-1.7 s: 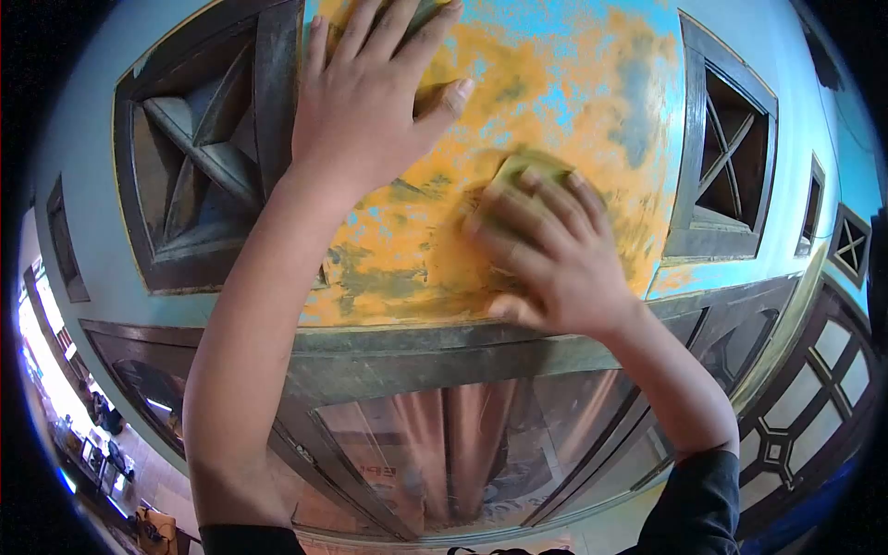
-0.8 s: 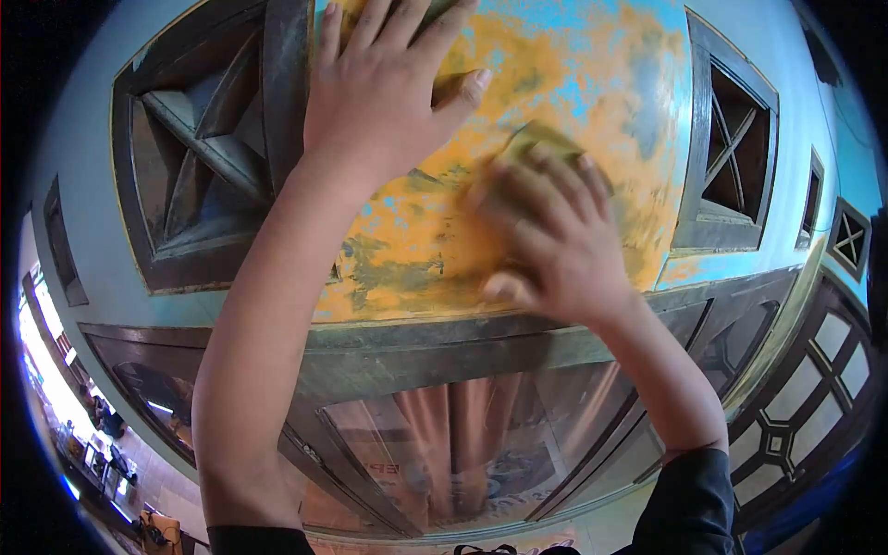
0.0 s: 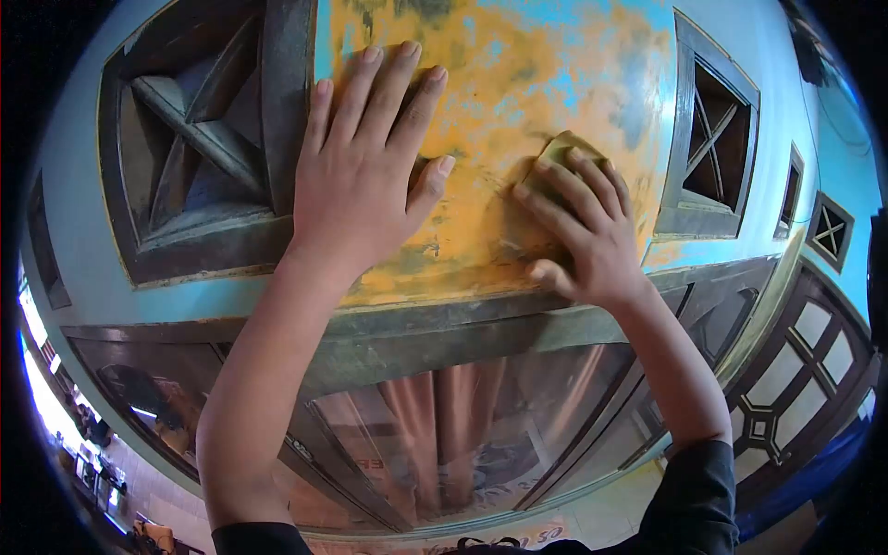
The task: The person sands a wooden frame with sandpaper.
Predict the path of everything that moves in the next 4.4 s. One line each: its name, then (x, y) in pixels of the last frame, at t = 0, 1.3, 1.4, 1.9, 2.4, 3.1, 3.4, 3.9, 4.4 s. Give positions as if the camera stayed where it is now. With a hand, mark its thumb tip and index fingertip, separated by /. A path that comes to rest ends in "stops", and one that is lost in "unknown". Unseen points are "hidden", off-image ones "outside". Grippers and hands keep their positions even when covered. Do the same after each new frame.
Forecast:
yellow-green sandpaper sheet: (572, 172) (540, 110) (515, 128) (511, 110) (488, 115) (560, 147) (566, 189) (598, 198) (665, 68)
left hand: (437, 154)/(438, 70) (420, 153)/(417, 70) (415, 152)/(405, 69) (408, 176)/(392, 96) (453, 200)/(390, 94) (444, 191)/(391, 91) (444, 192)/(394, 92) (444, 188)/(400, 92) (463, 228)/(460, 140)
right hand: (522, 271)/(520, 193) (484, 207)/(475, 127) (476, 225)/(460, 145) (477, 205)/(452, 140) (457, 242)/(428, 151) (531, 227)/(512, 156) (526, 282)/(508, 214) (552, 275)/(544, 203) (621, 96)/(631, 45)

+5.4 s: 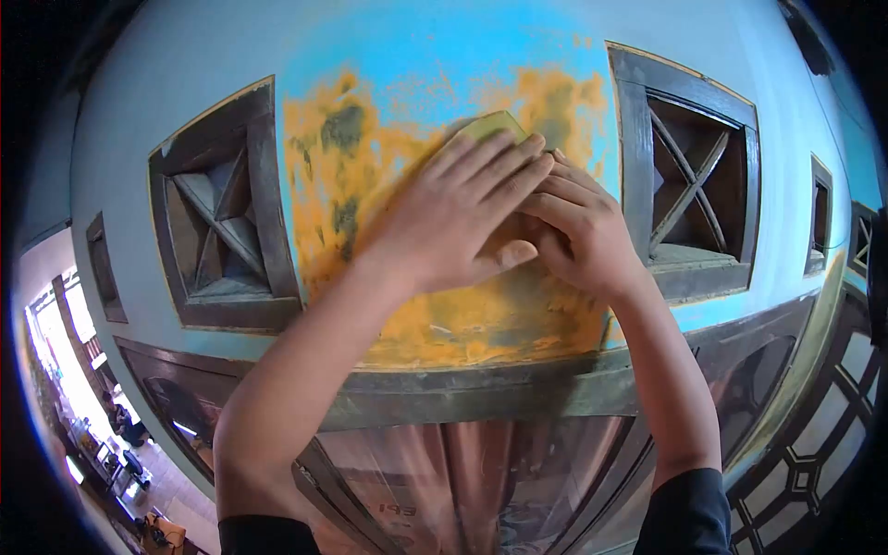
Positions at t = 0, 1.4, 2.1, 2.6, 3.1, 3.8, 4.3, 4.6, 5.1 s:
yellow-green sandpaper sheet: (491, 147) (460, 51) (266, 63) (263, 65) (353, 37) (544, 61) (440, 129) (378, 82) (456, 180)
left hand: (536, 249)/(544, 148) (512, 111)/(496, 34) (321, 65)/(287, 32) (327, 57)/(280, 30) (432, 60)/(387, 6) (586, 124)/(587, 56) (475, 201)/(476, 127) (445, 134)/(423, 63) (495, 269)/(503, 181)
right hand: (540, 221)/(521, 194) (548, 171)/(555, 116) (536, 178)/(542, 124) (533, 176)/(542, 122) (538, 173)/(552, 116) (589, 188)/(621, 109) (553, 175)/(567, 119) (560, 170)/(573, 119) (558, 176)/(575, 121)

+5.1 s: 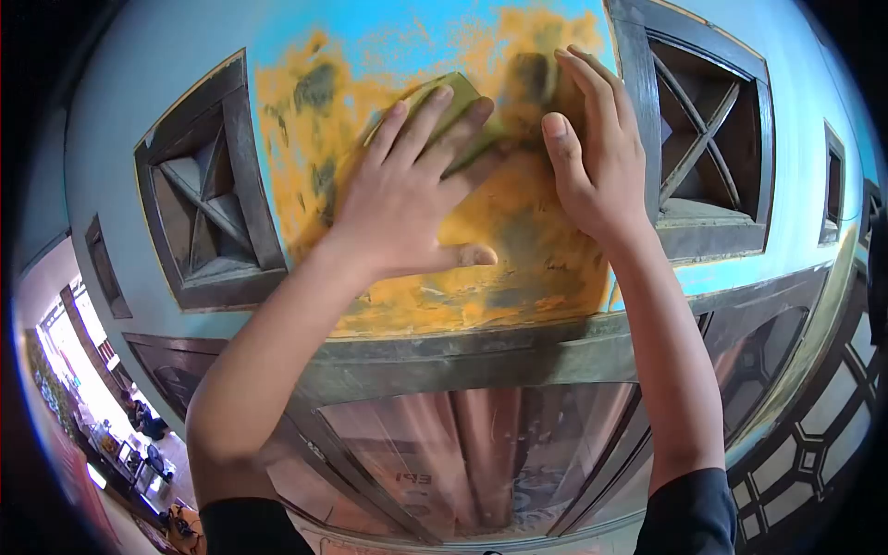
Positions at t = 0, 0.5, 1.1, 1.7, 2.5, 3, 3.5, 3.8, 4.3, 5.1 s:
yellow-green sandpaper sheet: (437, 128) (355, 59) (459, 131) (442, 172) (422, 224) (340, 312) (308, 318) (295, 340) (258, 316) (273, 329)
left hand: (487, 223)/(491, 127) (426, 132)/(401, 41) (496, 248)/(497, 166) (420, 53)/outside (481, 292)/(466, 221) (403, 360)/(364, 301) (366, 361)/(322, 309) (346, 375)/(304, 330) (310, 354)/(265, 305) (335, 368)/(282, 316)
right hand: (551, 115)/(565, 56) (550, 115)/(567, 55) (553, 112)/(564, 56) (574, 112)/(576, 52) (530, 217)/(534, 168) (480, 352)/(506, 300) (468, 354)/(508, 301) (437, 356)/(476, 307) unknown

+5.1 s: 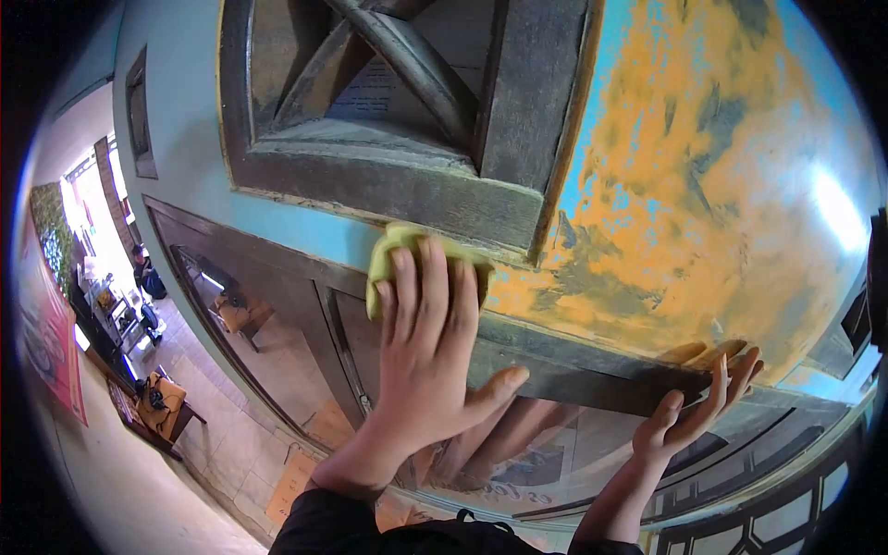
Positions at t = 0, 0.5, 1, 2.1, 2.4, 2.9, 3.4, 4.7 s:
yellow-green sandpaper sheet: (427, 275) (427, 281) (420, 265) (470, 269) (507, 243) (559, 247) (580, 254) (739, 260)
left hand: (523, 369)/(457, 261) (520, 356)/(462, 267) (519, 354)/(470, 257) (564, 357)/(541, 264) (598, 347)/(577, 245) (633, 351)/(634, 247) (648, 347)/(653, 249) (603, 331)/(611, 264)

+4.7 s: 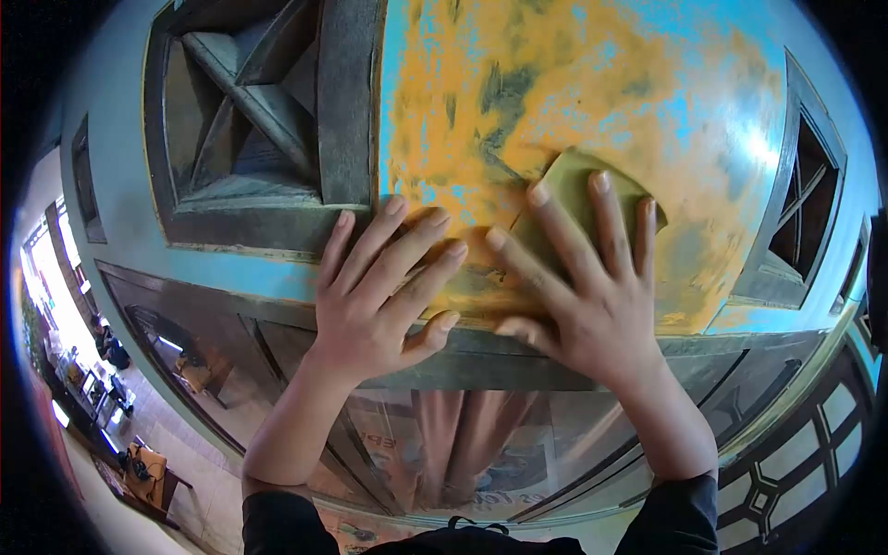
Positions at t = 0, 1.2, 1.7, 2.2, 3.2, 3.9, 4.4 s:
yellow-green sandpaper sheet: (586, 215) (691, 275) (700, 283) (655, 310) (661, 291) (685, 256) (676, 265)
left hand: (453, 310)/(451, 250) (482, 332)/(485, 273) (505, 342)/(508, 279) (505, 347)/(507, 288) (506, 361)/(507, 304) stops
right hand: (496, 327)/(499, 235) (594, 333)/(622, 268) (626, 323)/(649, 272) (577, 373)/(603, 312) (582, 369)/(600, 289) (620, 331)/(629, 254) (609, 342)/(619, 267)

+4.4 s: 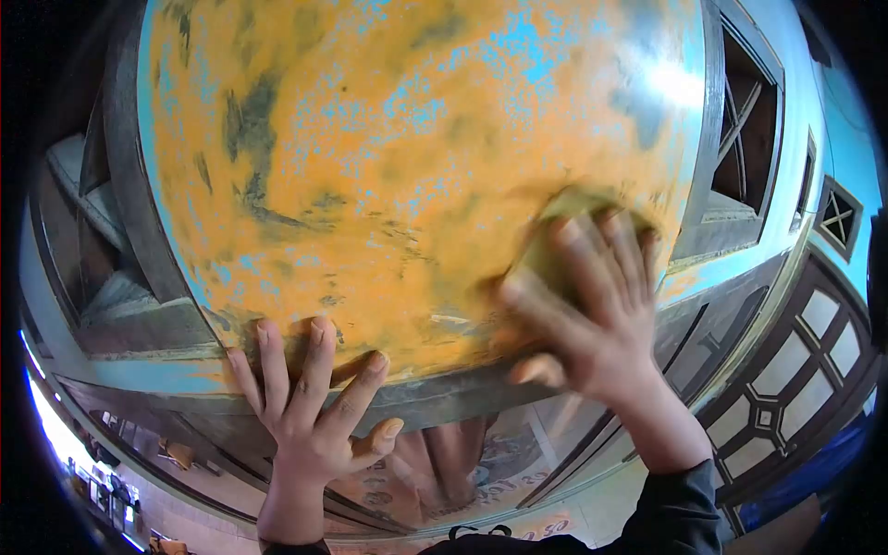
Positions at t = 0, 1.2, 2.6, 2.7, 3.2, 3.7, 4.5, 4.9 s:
yellow-green sandpaper sheet: (580, 257) (602, 309) (481, 337) (489, 341) (445, 338) (473, 339) (656, 306) (602, 329)
left hand: (396, 418)/(374, 355) (377, 425)/(351, 374) (387, 432)/(355, 379) (386, 434)/(355, 380) (387, 437)/(338, 380) (380, 436)/(330, 375) (403, 413)/(402, 336) (468, 317)/(525, 224)
right hand: (506, 377)/(499, 279) (500, 379)/(516, 321) (419, 411)/(397, 365) (434, 411)/(407, 367) (411, 416)/(359, 377) (444, 406)/(389, 374) (590, 346)/(615, 287) (536, 396)/(549, 337)

